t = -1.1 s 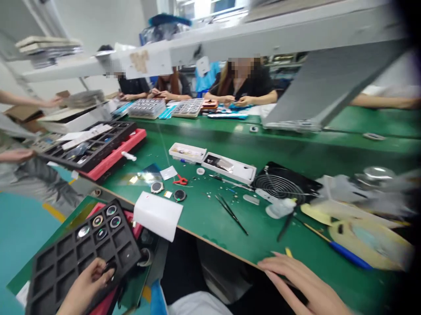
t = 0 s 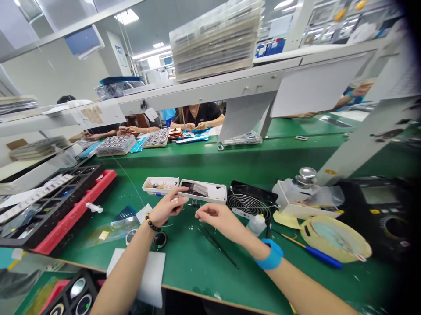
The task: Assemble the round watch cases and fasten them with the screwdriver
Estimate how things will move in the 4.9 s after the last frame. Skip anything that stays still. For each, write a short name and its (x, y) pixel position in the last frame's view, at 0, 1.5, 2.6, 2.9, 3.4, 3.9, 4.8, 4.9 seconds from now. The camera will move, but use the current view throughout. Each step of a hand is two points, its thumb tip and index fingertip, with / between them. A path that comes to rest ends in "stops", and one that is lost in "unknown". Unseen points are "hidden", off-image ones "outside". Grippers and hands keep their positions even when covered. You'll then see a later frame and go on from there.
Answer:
round silver watch case: (180, 199) (183, 209) (188, 211) (186, 208) (199, 209) stops
left hand: (189, 199)/(189, 195) (200, 205)/(193, 211) (202, 205)/(196, 211) (197, 202)/(191, 208) (205, 219)/(203, 205) stops
right hand: (198, 214)/(196, 218) (202, 206)/(200, 214) unknown

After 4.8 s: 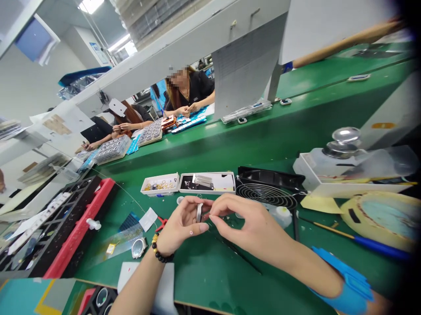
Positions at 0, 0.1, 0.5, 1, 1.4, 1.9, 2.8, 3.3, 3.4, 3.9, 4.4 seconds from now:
round silver watch case: (199, 213) (199, 212) (201, 215) (179, 197) (179, 202) (185, 213) (192, 217) (197, 222) stops
small blue-headed metal pin: hidden hidden hidden hidden hidden (204, 213) (209, 202) (201, 221) (201, 221) (200, 224) hidden
left hand: (209, 229)/(204, 204) (208, 227)/(204, 204) (207, 231)/(209, 206) (176, 197)/(186, 189) (190, 203)/(187, 195) (203, 211)/(201, 217) (209, 223)/(200, 210) (220, 234)/(205, 217) (221, 236)/(206, 218) (219, 239)/(205, 218) (214, 238)/(205, 217)
right hand: (215, 216)/(216, 222) (214, 215)/(215, 222) (212, 218)/(212, 226) (209, 217)/(210, 223) (226, 212)/(222, 213) (211, 215)/(205, 214) (212, 200)/(209, 198) (207, 219)/(204, 220) (207, 219)/(204, 220) (208, 222)/(202, 223) (207, 226)/(200, 227)

